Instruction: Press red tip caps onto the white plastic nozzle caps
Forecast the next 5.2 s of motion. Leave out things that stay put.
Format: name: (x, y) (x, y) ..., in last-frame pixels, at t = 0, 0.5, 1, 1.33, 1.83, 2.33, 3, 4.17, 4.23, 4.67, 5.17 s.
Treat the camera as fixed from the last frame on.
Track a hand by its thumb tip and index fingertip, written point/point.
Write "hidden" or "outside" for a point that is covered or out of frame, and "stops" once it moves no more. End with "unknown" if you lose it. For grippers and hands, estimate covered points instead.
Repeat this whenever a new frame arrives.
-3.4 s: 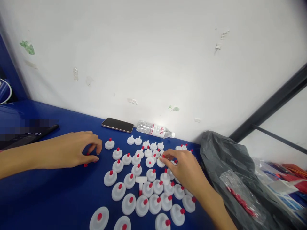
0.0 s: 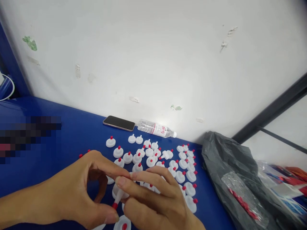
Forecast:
white plastic nozzle cap: (122, 189) (139, 175) (180, 147) (176, 150) hidden hidden hidden hidden hidden hidden hidden
small red tip cap: (115, 206) (139, 188) hidden hidden hidden hidden hidden hidden hidden hidden hidden
white plastic nozzle cap: (154, 146) (154, 146) (154, 146) (154, 146) (154, 146) (155, 147) (137, 168) (133, 176) (132, 176) (133, 176) (134, 174)
left hand: (114, 221)/(130, 205) (121, 177)/(124, 168) (84, 158)/(88, 161) (92, 153)/(90, 161) unknown
right hand: (128, 195)/(125, 209) (144, 177)/(139, 180) (183, 143)/(180, 144) (179, 146)/(177, 149) (159, 150)/(154, 144) (158, 147)/(153, 143) (147, 170)/(135, 171) (134, 180)/(131, 190) (133, 180)/(130, 189) (131, 179)/(125, 167) (136, 178)/(132, 173)

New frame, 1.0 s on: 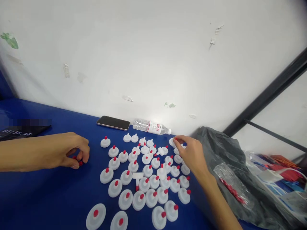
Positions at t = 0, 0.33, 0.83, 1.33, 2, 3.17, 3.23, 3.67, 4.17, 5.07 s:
white plastic nozzle cap: (150, 144) (150, 144) (150, 144) (149, 144) (131, 166) (127, 174) (126, 174) (126, 173) (128, 172) (124, 179)
small red tip cap: hidden hidden hidden hidden hidden hidden hidden hidden (116, 170) (115, 176)
left hand: (77, 160)/(82, 163) (86, 155)/(84, 162) unknown
right hand: (176, 139)/(174, 140) (173, 142)/(171, 145) (153, 146)/(149, 142) (152, 144)/(148, 141) (141, 166)/(129, 168) (128, 177)/(124, 187) (127, 177)/(124, 185) (125, 177)/(119, 165) (130, 175)/(125, 170) (121, 185)/(122, 178)

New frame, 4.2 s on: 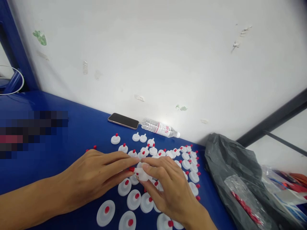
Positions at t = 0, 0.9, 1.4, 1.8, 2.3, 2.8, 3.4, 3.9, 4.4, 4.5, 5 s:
white plastic nozzle cap: (142, 172) (139, 179) (138, 179) (139, 179) (138, 180) (138, 180) (141, 180) stops
small red tip cap: (132, 169) (129, 175) stops
left hand: (128, 170)/(135, 163) (126, 176)/(123, 190) (127, 175)/(122, 188) (126, 176)/(122, 191) (127, 176)/(123, 192) (126, 178)/(122, 191) (127, 177)/(125, 186) (124, 178)/(127, 186) (126, 177)/(125, 186) (126, 177)/(126, 185) (126, 176)/(131, 183)
right hand: (144, 175)/(141, 170) (137, 185)/(138, 178) (139, 183)/(138, 178) (140, 185)/(139, 179) (140, 185)/(139, 180) (140, 184)/(136, 179) (144, 183)/(137, 175) (142, 182)/(137, 173) (141, 182)/(137, 173) (142, 181)/(137, 172) (138, 184)/(137, 172)

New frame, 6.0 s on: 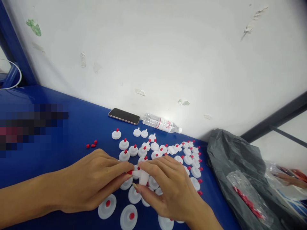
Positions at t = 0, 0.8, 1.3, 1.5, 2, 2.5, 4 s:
white plastic nozzle cap: (143, 176) (141, 177) (140, 177) (140, 177) (138, 176) (141, 170) (117, 150)
small red tip cap: (130, 172) (129, 172) hidden hidden hidden (131, 167) (119, 141)
left hand: (126, 173)/(132, 178) (127, 172)/(133, 177) (122, 170)/(126, 184) (121, 169)/(132, 181) (120, 169)/(126, 184) (129, 167)/(140, 164) (119, 145)/(122, 146)
right hand: (137, 185)/(137, 168) (136, 186)/(137, 169) (136, 184)/(136, 169) (137, 181)/(136, 168) (144, 177)/(133, 167) (147, 169)/(139, 165) (153, 175)/(139, 175)

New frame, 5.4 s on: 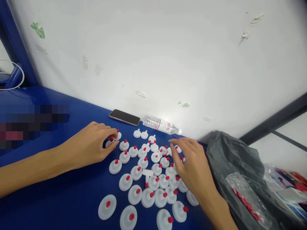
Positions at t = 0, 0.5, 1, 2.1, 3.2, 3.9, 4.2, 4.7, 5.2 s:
white plastic nozzle cap: (154, 148) (154, 148) (154, 148) (148, 138) (143, 160) (140, 170) (137, 171) (135, 160) (133, 171)
small red tip cap: hidden hidden hidden hidden (123, 160) (126, 166) hidden hidden hidden
right hand: (173, 146)/(170, 142) (177, 147)/(173, 145) (173, 147)/(170, 147) (152, 140)/(147, 134) (137, 169)/(138, 155) (132, 174)/(130, 164) (130, 177)/(128, 168) (131, 181)/(135, 150) (114, 191)/(123, 162)

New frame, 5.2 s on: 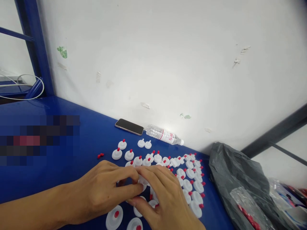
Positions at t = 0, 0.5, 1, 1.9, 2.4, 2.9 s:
white plastic nozzle cap: (143, 181) (143, 180) (147, 177) (176, 154) (166, 152) (166, 152)
left hand: (132, 186)/(139, 190) (134, 189)/(140, 192) (132, 186)/(147, 188) (112, 143)/(107, 147) (103, 156)/(100, 154) (98, 153)/(101, 157)
right hand: (129, 198)/(136, 171) (141, 200)/(134, 168) (143, 195)/(138, 165) (177, 148)/(175, 149) (173, 151)/(169, 151) (172, 151)/(167, 149)

